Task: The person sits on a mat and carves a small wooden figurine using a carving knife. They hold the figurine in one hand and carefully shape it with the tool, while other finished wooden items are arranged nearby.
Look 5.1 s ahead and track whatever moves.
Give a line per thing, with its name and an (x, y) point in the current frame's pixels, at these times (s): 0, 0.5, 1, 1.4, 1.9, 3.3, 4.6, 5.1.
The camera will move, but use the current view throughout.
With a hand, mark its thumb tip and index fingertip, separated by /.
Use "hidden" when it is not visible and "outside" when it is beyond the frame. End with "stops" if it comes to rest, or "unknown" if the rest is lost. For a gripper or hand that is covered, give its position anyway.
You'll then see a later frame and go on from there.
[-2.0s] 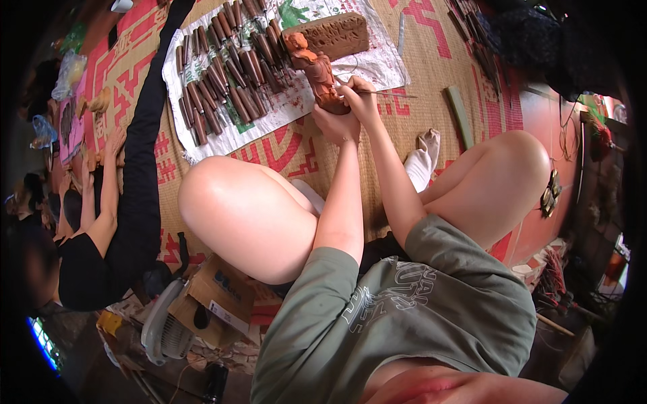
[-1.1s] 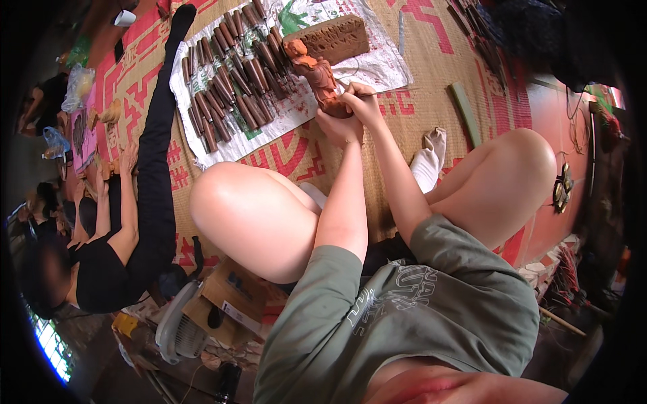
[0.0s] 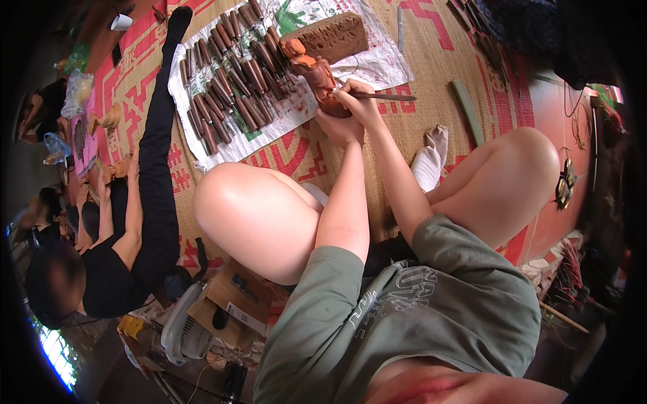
dark flat carving knife: (376, 96) (379, 93) (378, 93) (374, 90) (376, 87) (374, 90) (369, 114) (352, 115)
right hand: (337, 93)/(344, 98) (338, 94)/(346, 100) (335, 90)/(343, 92) (333, 90)/(340, 92) (337, 91)/(344, 92) (342, 91)/(347, 94) (333, 101)/(339, 102) (320, 110)/(327, 113)

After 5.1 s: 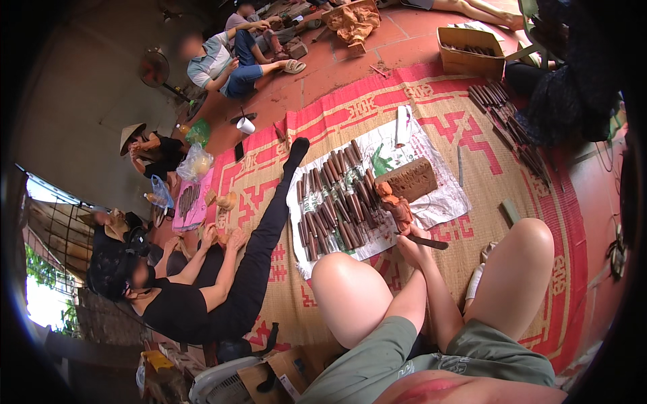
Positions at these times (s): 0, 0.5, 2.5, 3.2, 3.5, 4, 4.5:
dark flat carving knife: (424, 241) (424, 238) (436, 232) (440, 228) stops
right hand: (401, 237)/(405, 240) (404, 235)/(410, 235) (413, 225)/(417, 229) (420, 224)/(422, 228) stops

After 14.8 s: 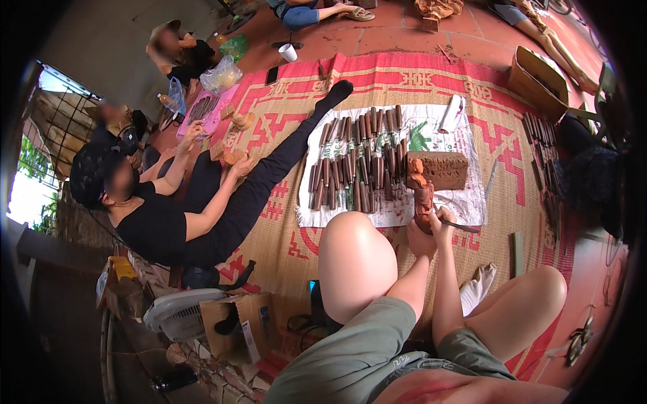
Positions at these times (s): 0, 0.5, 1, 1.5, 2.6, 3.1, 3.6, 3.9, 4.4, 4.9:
dark flat carving knife: (457, 225) (457, 227) (456, 229) (457, 228) (447, 225) (451, 216) (449, 230) (451, 234) (446, 233) (448, 229)

